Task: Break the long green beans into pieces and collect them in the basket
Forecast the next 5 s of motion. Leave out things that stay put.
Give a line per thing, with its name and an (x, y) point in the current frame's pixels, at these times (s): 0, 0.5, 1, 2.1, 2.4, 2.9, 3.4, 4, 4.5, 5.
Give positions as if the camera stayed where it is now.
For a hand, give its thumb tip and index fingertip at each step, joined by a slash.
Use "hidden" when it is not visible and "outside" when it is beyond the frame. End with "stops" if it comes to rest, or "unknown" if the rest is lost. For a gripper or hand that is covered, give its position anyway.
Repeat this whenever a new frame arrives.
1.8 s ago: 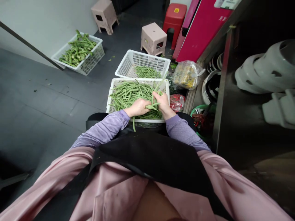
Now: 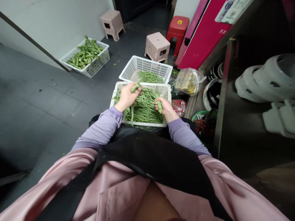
bunch of long green beans: (133, 95) (137, 101) (141, 107) (127, 99) (128, 98) (129, 96) (142, 101) (133, 96) (144, 101) (144, 107)
handful of green bean pieces: (159, 106) (157, 110) (155, 110) (143, 72) hidden hidden hidden hidden hidden hidden
left hand: (142, 87)/(139, 88) (146, 90)/(144, 92) (154, 101)/(150, 101) (132, 89)/(129, 89) (129, 84)/(125, 85) (135, 87)/(132, 87) (149, 92)/(148, 90) (137, 90)/(135, 91) (150, 98)/(147, 98) (152, 100)/(146, 102)
right hand: (155, 98)/(157, 100) (147, 101)/(149, 106) (148, 98)/(149, 102) unknown

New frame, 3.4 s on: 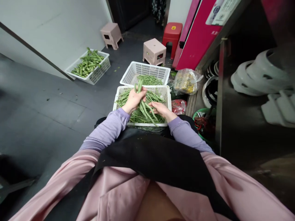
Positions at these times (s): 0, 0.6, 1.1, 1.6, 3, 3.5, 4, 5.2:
bunch of long green beans: (142, 102) (134, 98) (144, 102) (145, 107) (133, 95) (130, 94) (129, 103) (150, 112)
handful of green bean pieces: hidden (155, 107) (156, 107) (157, 105) (151, 113) (154, 115) (156, 105) (156, 108)
left hand: (148, 93)/(147, 91) (138, 92)/(135, 93) (150, 98)/(147, 98) (152, 101)/(146, 102) (136, 80)/(134, 85) unknown

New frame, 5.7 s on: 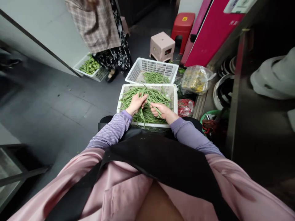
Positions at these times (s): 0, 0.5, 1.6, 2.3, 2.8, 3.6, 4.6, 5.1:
bunch of long green beans: (142, 103) (152, 108) (140, 104) (134, 93) (144, 89) (138, 93) (148, 103) (147, 103)
left hand: (149, 94)/(145, 98) (151, 110)/(152, 110) (145, 87)/(143, 93) (129, 76)/(128, 81) (143, 82)/(139, 85) (147, 89)/(142, 92) (153, 99)/(148, 103) (150, 101)/(148, 105)
right hand: (147, 102)/(151, 107) (150, 103)/(157, 108) (149, 100)/(154, 102) (145, 111)/(151, 109) (151, 114)/(152, 113) (150, 99)/(154, 104) (157, 97)/(160, 101) (148, 104)/(150, 107)

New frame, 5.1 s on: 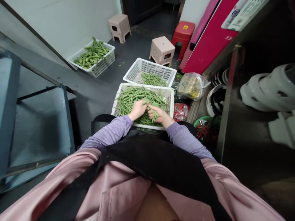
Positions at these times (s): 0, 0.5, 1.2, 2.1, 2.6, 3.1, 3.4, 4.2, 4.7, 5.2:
bunch of long green beans: (145, 104) (135, 106) (141, 96) (147, 105) (146, 108) (140, 110) (141, 105) (146, 99) (148, 102) (148, 105)
handful of green bean pieces: hidden hidden hidden (160, 109) (153, 113) (150, 114) (148, 121) (165, 107) (158, 114) (156, 114)
left hand: (149, 103)/(146, 107) (140, 95)/(136, 98) (141, 93)/(137, 98) (151, 105)/(147, 110) (149, 106)/(147, 109) (145, 100)/(140, 107) (138, 89)/(139, 94) (147, 89)/(147, 97) (152, 103)/(150, 103) (152, 104)/(148, 108)

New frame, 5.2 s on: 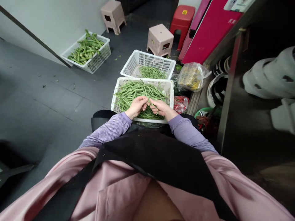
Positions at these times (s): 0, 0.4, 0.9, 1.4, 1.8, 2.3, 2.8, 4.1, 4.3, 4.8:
bunch of long green beans: hidden hidden (149, 104) (153, 95) (142, 89) (141, 91) (139, 90) (128, 87) (143, 83) (138, 86)
handful of green bean pieces: (155, 107) (155, 105) (171, 92) (170, 91) (171, 90) (168, 94) (173, 89) (162, 100) (164, 98) (159, 106)
left hand: (151, 97)/(147, 101) (141, 100)/(141, 100) (152, 106)/(152, 106) (146, 97)/(148, 95) (140, 94)/(139, 90) (140, 96)/(137, 96) (138, 98)/(137, 95) (137, 80)/(135, 84) (147, 89)/(144, 92) (146, 88)/(143, 92)
right hand: (147, 98)/(149, 104) (148, 97)/(152, 100) (165, 84)/(168, 89) (163, 86)/(168, 88) (164, 83)/(168, 88) (161, 89)/(163, 93) (164, 86)/(166, 89) (155, 89)/(159, 96) (165, 87)/(167, 92) (149, 96)/(153, 102)

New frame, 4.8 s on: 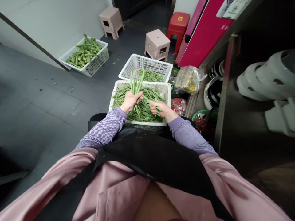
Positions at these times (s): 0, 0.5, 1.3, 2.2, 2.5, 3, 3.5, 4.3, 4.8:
bunch of long green beans: (136, 90) (148, 94) (143, 101) (139, 100) (132, 97) (139, 98) (136, 98) (137, 98) (144, 101)
handful of green bean pieces: (157, 109) (153, 108) (163, 99) (159, 110) (161, 105) (157, 108) (159, 108) (160, 108) (154, 108)
left hand: (144, 92)/(141, 96) (151, 101)/(148, 101) (147, 103)/(145, 108) (146, 103)/(142, 106) (139, 95)/(135, 100) (147, 100)/(139, 103) (144, 94)/(141, 100) (144, 98)/(141, 101) (151, 104)/(146, 105)
right hand: (146, 99)/(151, 106) (147, 95)/(149, 101) (158, 88)/(161, 92) (149, 105)/(152, 107) (151, 96)/(155, 100) (149, 97)/(153, 101) (148, 102)/(153, 104) (149, 105)/(154, 106) (149, 97)/(151, 101)

